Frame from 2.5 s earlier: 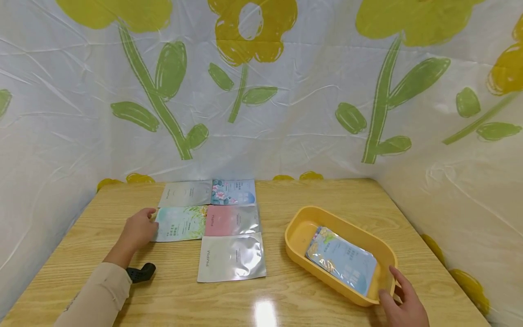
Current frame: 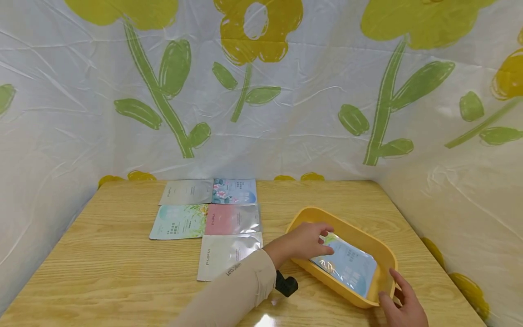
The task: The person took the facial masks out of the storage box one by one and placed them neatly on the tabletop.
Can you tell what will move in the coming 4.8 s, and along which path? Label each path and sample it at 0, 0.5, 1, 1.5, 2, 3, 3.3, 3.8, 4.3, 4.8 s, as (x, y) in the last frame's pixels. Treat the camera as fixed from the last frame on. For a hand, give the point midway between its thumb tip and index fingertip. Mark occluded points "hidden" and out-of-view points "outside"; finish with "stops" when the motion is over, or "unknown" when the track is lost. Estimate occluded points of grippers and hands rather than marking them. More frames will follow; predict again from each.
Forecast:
light blue mask packet with yellow flowers: (342, 263) (342, 263) (341, 262) (342, 263) (345, 265) (345, 262) (343, 259) (338, 253) (332, 246) (317, 235)
left hand: (342, 243) (338, 248) (334, 245) (332, 245) (334, 244) (344, 248) (343, 246) (340, 245) (336, 235) (320, 222)

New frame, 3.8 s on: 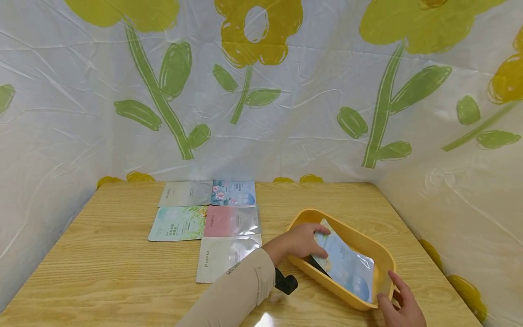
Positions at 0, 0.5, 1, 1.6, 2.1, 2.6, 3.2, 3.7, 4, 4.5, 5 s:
light blue mask packet with yellow flowers: (337, 254) (331, 247) (316, 237) (290, 227) (259, 225) (216, 228) (181, 239) (163, 247) (162, 255) (166, 258) (167, 260)
left hand: (339, 247) (335, 237) (320, 224) (290, 215) (258, 216) (214, 221) (178, 233) (162, 241) (159, 248) (163, 253) (166, 255)

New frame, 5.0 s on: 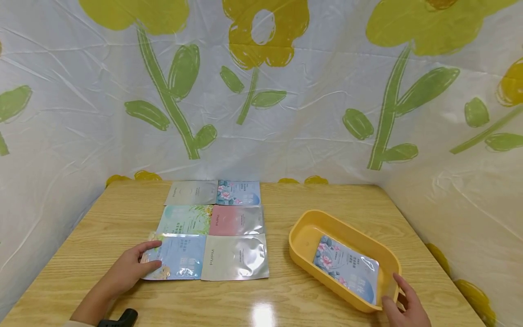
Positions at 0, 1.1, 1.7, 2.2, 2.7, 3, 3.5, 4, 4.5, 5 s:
left hand: (172, 253) (171, 256) (163, 254) (164, 257) (163, 256) (183, 254) (208, 247) (227, 241) (255, 236) (288, 235)

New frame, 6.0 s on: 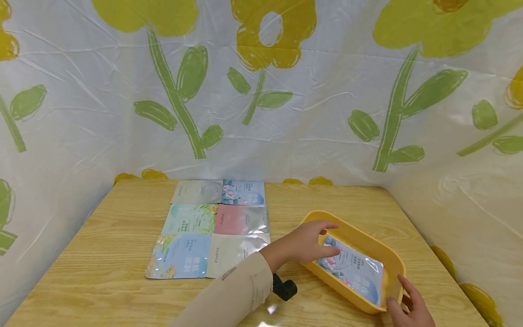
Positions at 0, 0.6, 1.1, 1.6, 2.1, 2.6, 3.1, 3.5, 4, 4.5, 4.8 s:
blue mask packet with pink flowers: (351, 270) (351, 270) (351, 270) (351, 270) (354, 271) (353, 271) (355, 267) (355, 261) (335, 236) (302, 231) (272, 243)
left hand: (349, 240) (349, 248) (346, 256) (346, 257) (352, 255) (356, 255) (360, 253) (356, 246) (337, 222) (299, 219) (268, 229)

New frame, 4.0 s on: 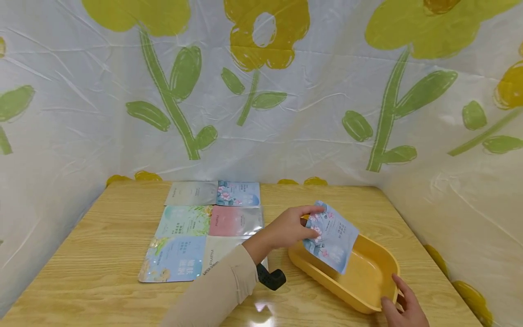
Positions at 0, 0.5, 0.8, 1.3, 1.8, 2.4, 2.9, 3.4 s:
blue mask packet with pink flowers: (330, 236) (297, 232) (267, 244) (219, 262) (204, 293) (200, 309) stops
left hand: (332, 223) (294, 220) (263, 230) (213, 250) (197, 278) (195, 298) stops

